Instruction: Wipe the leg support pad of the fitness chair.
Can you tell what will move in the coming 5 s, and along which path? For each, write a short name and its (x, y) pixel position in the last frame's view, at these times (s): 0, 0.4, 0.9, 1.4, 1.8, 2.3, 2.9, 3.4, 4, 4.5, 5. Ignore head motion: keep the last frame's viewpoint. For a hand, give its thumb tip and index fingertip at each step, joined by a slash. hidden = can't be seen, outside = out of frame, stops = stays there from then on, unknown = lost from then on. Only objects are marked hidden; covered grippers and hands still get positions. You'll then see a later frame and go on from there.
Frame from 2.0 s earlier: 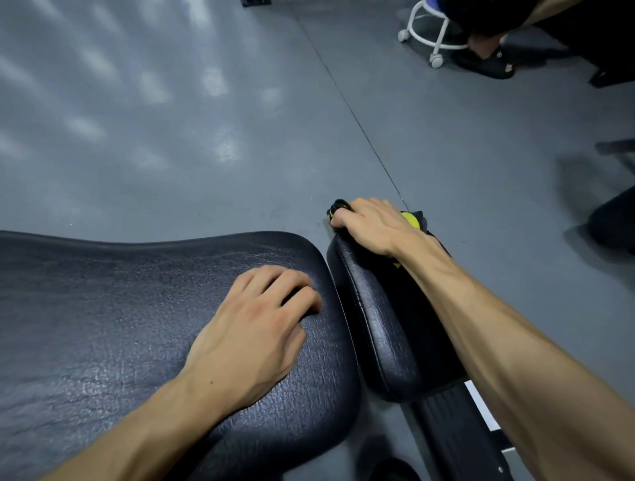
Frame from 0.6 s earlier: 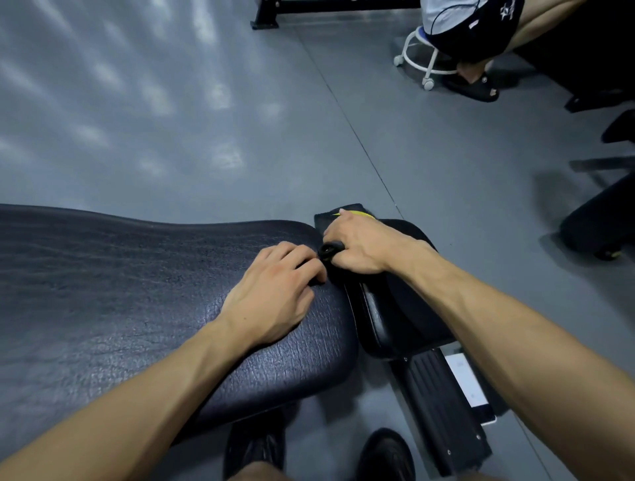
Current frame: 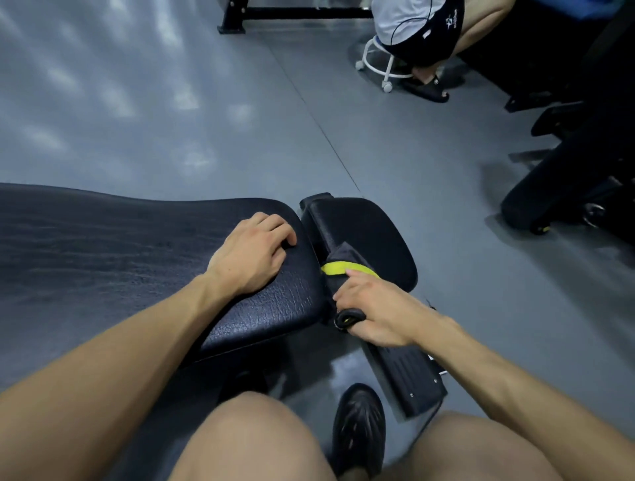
dark grey and yellow cloth: (345, 278) (365, 205) (283, 185) (285, 210) (302, 241) (330, 295) (346, 384) (220, 397) (176, 392) (314, 311) (180, 360)
left hand: (279, 247)/(288, 245) (277, 246)/(288, 244) (278, 246)/(287, 243) (240, 252)/(261, 253) (201, 276)/(228, 275) (173, 308)/(198, 306) (111, 329)/(151, 322) (100, 373)/(134, 358) (91, 369)/(124, 362) (36, 384)/(75, 379) (27, 381)/(73, 376)
right hand: (352, 320)/(360, 320) (365, 182)/(367, 186) (273, 168)/(276, 181) (277, 192)/(288, 208) (301, 225)/(314, 233) (338, 274)/(340, 288) (357, 358)/(350, 365) (254, 363)/(249, 363) (186, 376)/(205, 369) (280, 343)/(318, 294) (155, 443)/(176, 336)

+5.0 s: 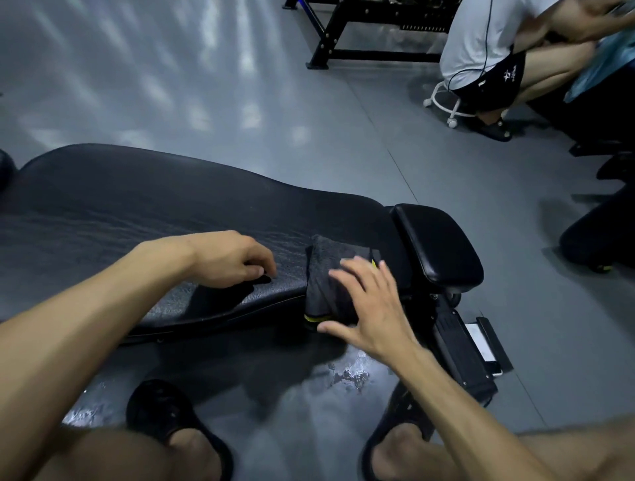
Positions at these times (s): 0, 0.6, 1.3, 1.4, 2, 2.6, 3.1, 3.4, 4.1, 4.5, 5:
dark grey and yellow cloth: (335, 281) (363, 282) (304, 289) (267, 294) (232, 302) (232, 304) (194, 314) (207, 307) (182, 314) outside (84, 327)
left hand: (262, 269)/(278, 275) (251, 260)/(269, 263) (195, 243)/(214, 236) (181, 245)/(202, 237) (152, 245)/(174, 239) (162, 256)/(182, 249) (120, 251)/(141, 243) (35, 271)/(59, 258) outside outside outside
right hand: (317, 328)/(332, 266) (382, 328)/(369, 254) (330, 323)/(308, 257) (296, 327)/(268, 261) (266, 336)/(231, 266) (250, 336)/(221, 265) (213, 340)/(198, 276) (213, 334)/(205, 269) (207, 341)/(173, 275) (26, 357)/outside (107, 363)/(92, 275)

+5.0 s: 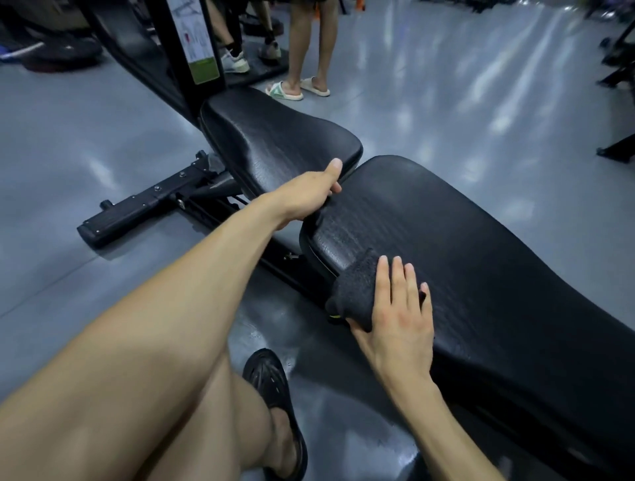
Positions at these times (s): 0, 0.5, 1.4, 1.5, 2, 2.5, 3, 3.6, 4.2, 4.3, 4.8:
dark grey and yellow cloth: (359, 291) (351, 282) (300, 203) (302, 204) (300, 212) (302, 221) (324, 205) (371, 171) (369, 160) (366, 160) (342, 192)
left hand: (338, 156)/(342, 191) (305, 159)/(315, 187) (295, 128)/(300, 151) (299, 127)/(304, 149) (296, 126)/(293, 151) (312, 140)/(302, 161) (305, 141)/(301, 155) (321, 137)/(318, 153) (312, 137)/(312, 151) (304, 140)/(304, 153) (300, 146)/(300, 158)
right hand: (351, 323)/(390, 261) (344, 323)/(380, 256) (285, 218)/(331, 172) (287, 217)/(333, 173) (294, 210)/(329, 167) (293, 205)/(321, 166) (311, 186)/(326, 156) (369, 146)/(383, 134) (347, 142)/(363, 159) (348, 146)/(364, 157) (330, 183)/(334, 182)

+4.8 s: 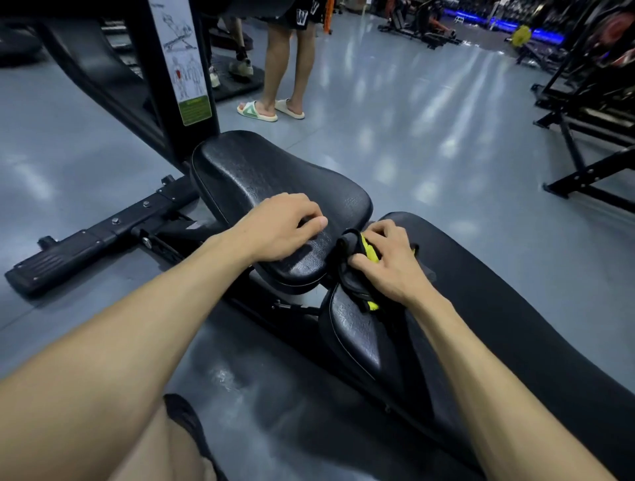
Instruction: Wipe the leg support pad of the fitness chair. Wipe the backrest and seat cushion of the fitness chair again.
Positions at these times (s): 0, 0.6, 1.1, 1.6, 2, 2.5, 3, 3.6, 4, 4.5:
dark grey and yellow cloth: (365, 266) (329, 289) (261, 256) (288, 257) (299, 239) (295, 239) (285, 246) (261, 256) (261, 264) (242, 220)
left hand: (324, 218)/(318, 227) (299, 200)/(298, 210) (270, 229)/(274, 218) (248, 232)/(274, 216) (272, 196)/(253, 183) (278, 240)/(267, 252) (262, 245)/(243, 208) (254, 276)/(239, 243) (258, 252)/(256, 260) (214, 215)/(206, 226)
right hand: (353, 257)/(353, 252) (329, 261)/(345, 273) (255, 258)/(287, 210) (307, 255)/(308, 226) (317, 227)/(321, 224) (311, 233)/(319, 219) (305, 252)/(307, 242) (263, 261)/(279, 246) (255, 263)/(268, 253) (281, 222)/(279, 197)

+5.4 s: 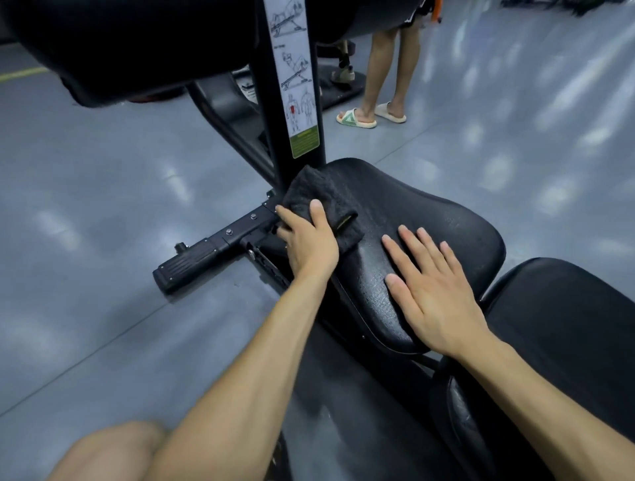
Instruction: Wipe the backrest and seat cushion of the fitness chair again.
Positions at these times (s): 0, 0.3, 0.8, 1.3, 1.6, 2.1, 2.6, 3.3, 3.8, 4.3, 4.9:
dark grey and yellow cloth: (317, 206) (307, 193) (306, 188) (309, 176) (317, 172) (324, 168) (341, 154) (380, 160) (382, 166) (453, 194) (479, 213)
left hand: (310, 200)/(277, 206) (305, 185)/(268, 189) (327, 190)/(290, 198) (313, 174)/(302, 186) (314, 160)/(298, 183) (332, 152)/(309, 166) (364, 137)/(344, 147) (392, 151)/(366, 157) (394, 157)/(372, 161) (458, 185)/(442, 189) (492, 205)/(477, 204)

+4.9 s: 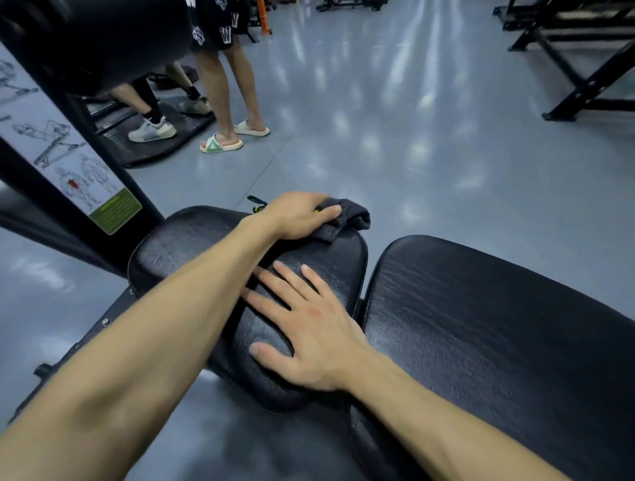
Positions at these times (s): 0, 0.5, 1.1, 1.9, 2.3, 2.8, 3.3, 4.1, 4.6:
dark grey and yellow cloth: (333, 218) (326, 215) (370, 237) (382, 233) (433, 231) (439, 237) (490, 252) (532, 267) (583, 294)
left hand: (338, 209)/(330, 209) (336, 205)/(328, 202) (398, 245)/(365, 246) (418, 222)/(383, 232) (442, 220)/(426, 233) (455, 222)/(438, 227) (502, 238)/(480, 237) (551, 256)/(521, 251) (613, 287)/(577, 279)
right hand: (255, 342)/(246, 285) (420, 320)/(410, 274) (431, 314)/(414, 278) (434, 312)/(420, 279) (433, 313)/(418, 280) (627, 401)/(608, 328) outside/(604, 330) (608, 391)/(603, 329) (603, 382)/(601, 328)

